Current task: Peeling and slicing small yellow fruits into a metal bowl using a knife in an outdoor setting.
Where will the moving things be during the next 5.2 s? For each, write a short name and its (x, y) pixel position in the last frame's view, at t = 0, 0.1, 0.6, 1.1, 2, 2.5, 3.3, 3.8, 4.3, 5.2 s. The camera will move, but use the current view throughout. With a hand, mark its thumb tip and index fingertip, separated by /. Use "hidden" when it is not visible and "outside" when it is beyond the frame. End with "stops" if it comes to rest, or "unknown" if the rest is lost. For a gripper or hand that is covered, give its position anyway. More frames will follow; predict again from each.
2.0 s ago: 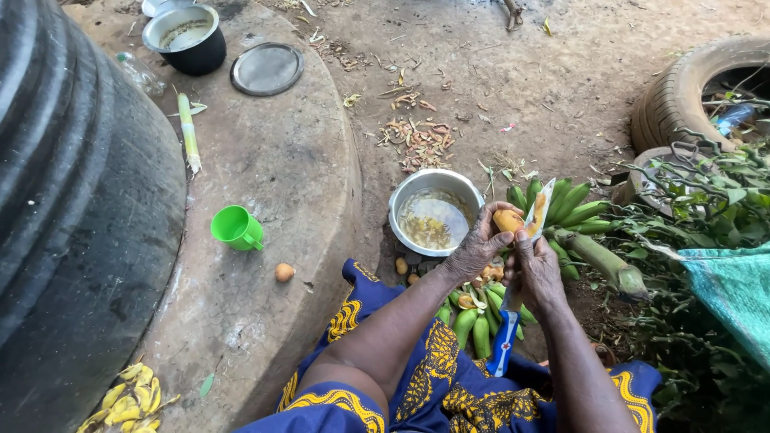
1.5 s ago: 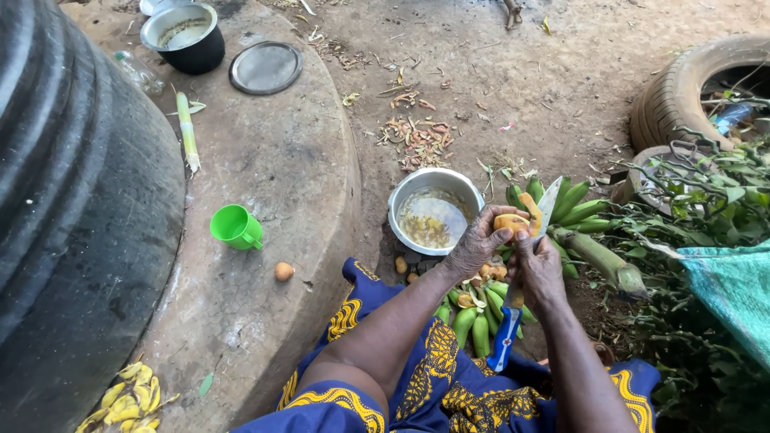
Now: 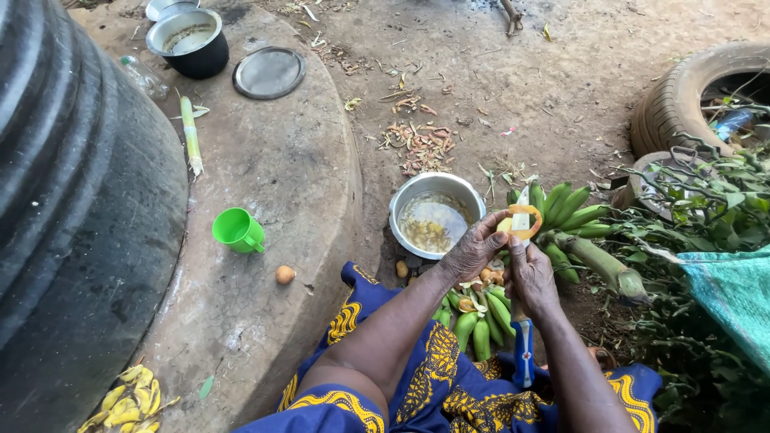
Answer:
large knife with blue handle: (522, 274) (523, 274) (521, 278) (523, 275) (519, 274) (510, 276) (514, 283) (516, 275) (503, 280) (496, 267)
small yellow-brown potato-like fruit: (509, 227) (508, 228) (498, 224) (508, 238) (507, 234) (505, 232) (500, 230) (506, 238) (495, 237) (476, 230)
left hand: (504, 235)/(513, 213) (505, 235)/(512, 212) (483, 210)/(509, 206) (502, 230)/(525, 226) (502, 231)/(520, 222) (503, 232)/(520, 221) (493, 216)/(515, 215) (509, 237)/(522, 227) (500, 229)/(514, 221) (468, 204)/(476, 217)
right hand: (515, 240)/(507, 260) (514, 238)/(506, 262) (542, 228)/(520, 260) (506, 245)/(513, 240) (503, 241)/(513, 254) (506, 238)/(506, 253) (548, 233)/(518, 260) (505, 238)/(511, 255) (499, 241)/(489, 276) (491, 267)/(497, 264)

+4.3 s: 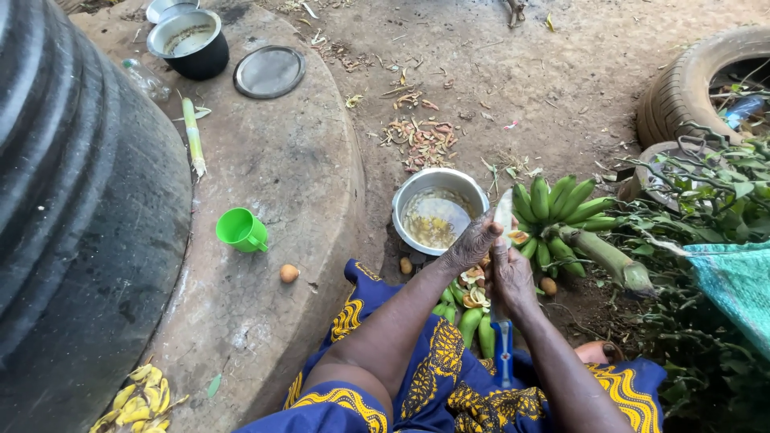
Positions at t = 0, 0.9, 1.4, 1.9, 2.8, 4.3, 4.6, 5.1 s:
large knife with blue handle: (504, 277) (497, 264) (488, 268) (494, 272) (496, 274) (499, 268) (496, 266) (496, 275)
small yellow-brown potato-like fruit: (496, 233) (477, 227) (478, 226) (483, 237) (491, 243) (481, 228) (481, 224) (486, 235)
left hand: (500, 225)/(514, 217) (469, 200)/(477, 213) (463, 204)/(483, 214) (458, 198)/(495, 226) (498, 216)/(495, 228) (465, 206)/(480, 215) (469, 195)/(481, 207) (470, 203)/(493, 222)
right hand: (500, 237)/(489, 272) (492, 263)/(498, 261) (472, 275)/(486, 263) (480, 269)/(492, 262) (493, 272)/(502, 259) (491, 263)/(499, 261) (489, 263)/(497, 260) (483, 267)/(495, 255)

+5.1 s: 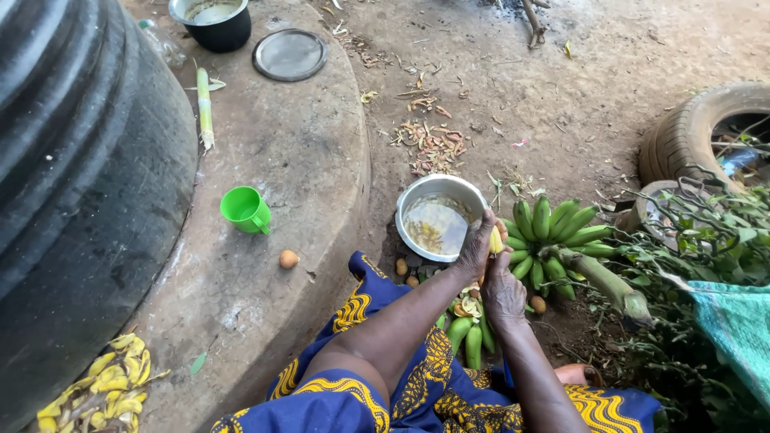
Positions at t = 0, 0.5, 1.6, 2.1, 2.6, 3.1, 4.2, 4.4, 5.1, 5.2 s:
large knife with blue handle: (499, 281) (499, 284) (514, 281) (514, 281) (518, 282) (523, 289) (505, 287) (504, 289) (514, 286) (513, 285)
left hand: (485, 207)/(504, 228) (511, 221)/(501, 226) (504, 225)/(507, 228) (516, 235)/(514, 237) (503, 216)/(530, 236) (483, 212)/(502, 230) (483, 209)/(516, 214) (486, 210)/(520, 215) (494, 221)/(513, 222) (497, 223)/(513, 224)
right hand: (488, 272)/(500, 262) (492, 280)/(505, 262) (494, 261)/(513, 259) (494, 260)/(510, 242) (496, 258)/(511, 240) (529, 252)/(534, 252) (500, 298)/(508, 294) (496, 299)/(508, 292) (507, 295)/(517, 289) (507, 297)/(516, 290)

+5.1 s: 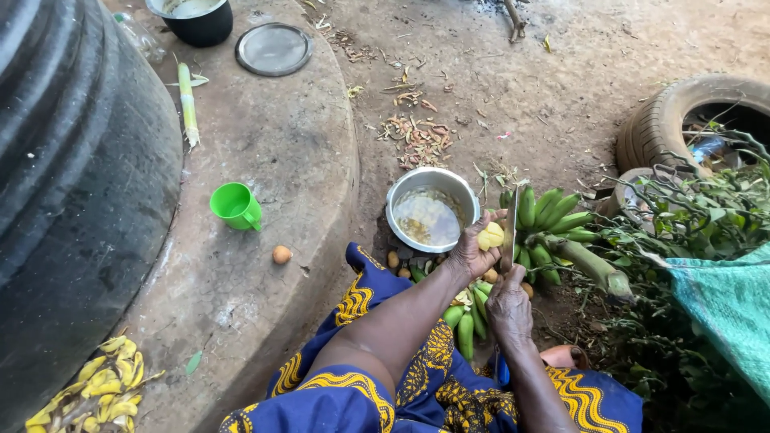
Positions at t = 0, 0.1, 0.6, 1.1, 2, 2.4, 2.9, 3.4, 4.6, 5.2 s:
large knife with blue handle: (507, 272) (505, 272) (499, 274) (498, 277) (549, 259) (565, 249) (590, 255) (578, 247) (563, 283) (547, 292)
small yellow-brown potato-like fruit: (490, 237) (490, 236) (492, 248) (493, 248) (449, 276) (428, 195) hidden hidden hidden hidden
oblong reddish potato-like fruit: hidden hidden hidden hidden hidden hidden hidden hidden (460, 281) (513, 279)
left hand: (485, 209)/(503, 211) (488, 212)/(503, 212) (495, 223)/(513, 223) (492, 230)/(507, 225) (448, 255)/(452, 257) (439, 215)/(444, 213) (472, 260)/(478, 249) (463, 273)/(463, 249) (452, 243)/(462, 262) (515, 264)/(516, 283)
right hand: (500, 281)/(509, 276) (499, 283)/(508, 277) (493, 279)/(499, 273) (492, 287)/(504, 264) (544, 254)/(545, 257) (555, 255)/(561, 252) (582, 257)/(590, 251) (567, 248)/(569, 240) (556, 273)/(557, 275) (535, 278)/(532, 262)

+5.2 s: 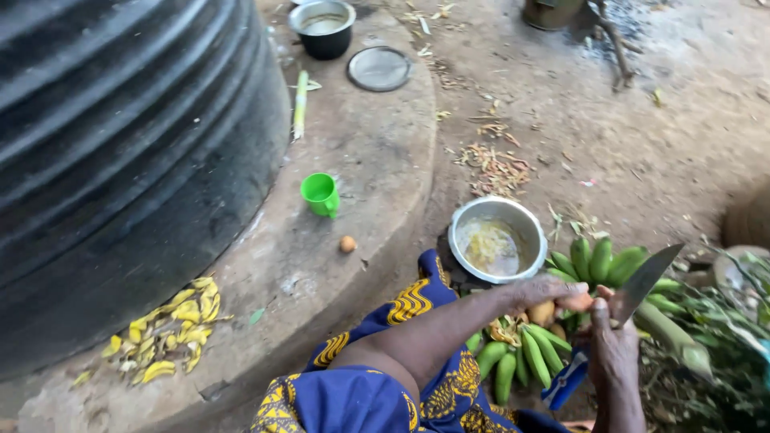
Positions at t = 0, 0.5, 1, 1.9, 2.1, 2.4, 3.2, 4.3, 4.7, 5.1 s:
large knife with blue handle: (610, 322) (621, 311) (668, 309) (640, 309) (620, 305) (617, 299) (607, 300) (616, 298) (606, 297) (608, 305)
oblong reddish potato-like fruit: (575, 302) (600, 292) (633, 280) (621, 287) (593, 280) (582, 264) (587, 270) (595, 264) stops
left hand: (581, 286)/(578, 308) (590, 274)/(590, 280) (531, 289)/(532, 289) (619, 282)/(632, 268) (590, 268)/(590, 266) (578, 250)/(586, 251) (590, 264)/(602, 262) (596, 262)/(607, 255) (598, 265)/(605, 253) (594, 246)/(622, 249)
right hand: (600, 305)/(600, 291) (593, 285)/(599, 286) (644, 285)/(657, 282) (616, 280)/(628, 287) (649, 283)/(644, 291) (628, 277)/(616, 282) (581, 279)/(597, 286) (596, 271)/(614, 287) (603, 271)/(604, 286) (617, 273)/(601, 287)

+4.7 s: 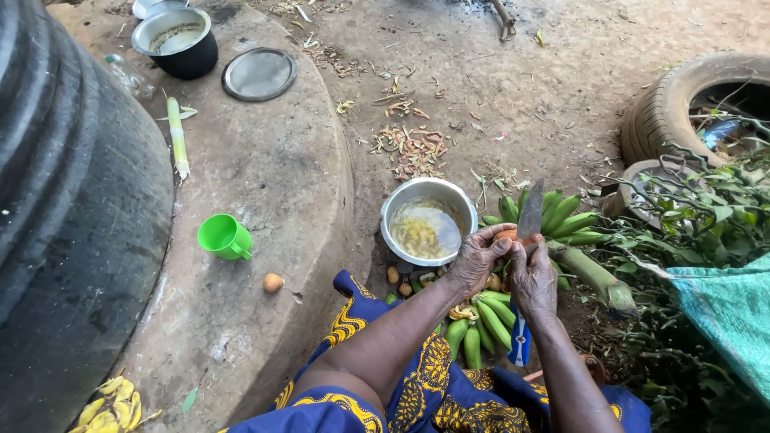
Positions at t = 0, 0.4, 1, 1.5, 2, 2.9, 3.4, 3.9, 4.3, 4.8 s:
large knife with blue handle: (526, 267) (530, 274) (527, 280) (529, 275) (529, 277) (531, 279) (529, 276) (537, 277) stops
left hand: (511, 240)/(514, 225) (499, 229)/(525, 222) (498, 244)/(523, 230) (500, 241)/(515, 227) (504, 239)/(513, 222) (505, 235)/(509, 224) (512, 237)/(510, 224) (509, 237)/(517, 230) (515, 240)/(518, 227) (501, 232)/(514, 222)
right hand: (517, 244)/(522, 256) (529, 242)/(519, 258) (515, 250)/(521, 262) (512, 248)/(517, 278) (509, 251)/(521, 266) (525, 246)/(519, 268) (516, 249)/(522, 268) (532, 247)/(530, 260) (526, 249)/(533, 263) (535, 245)/(528, 266)

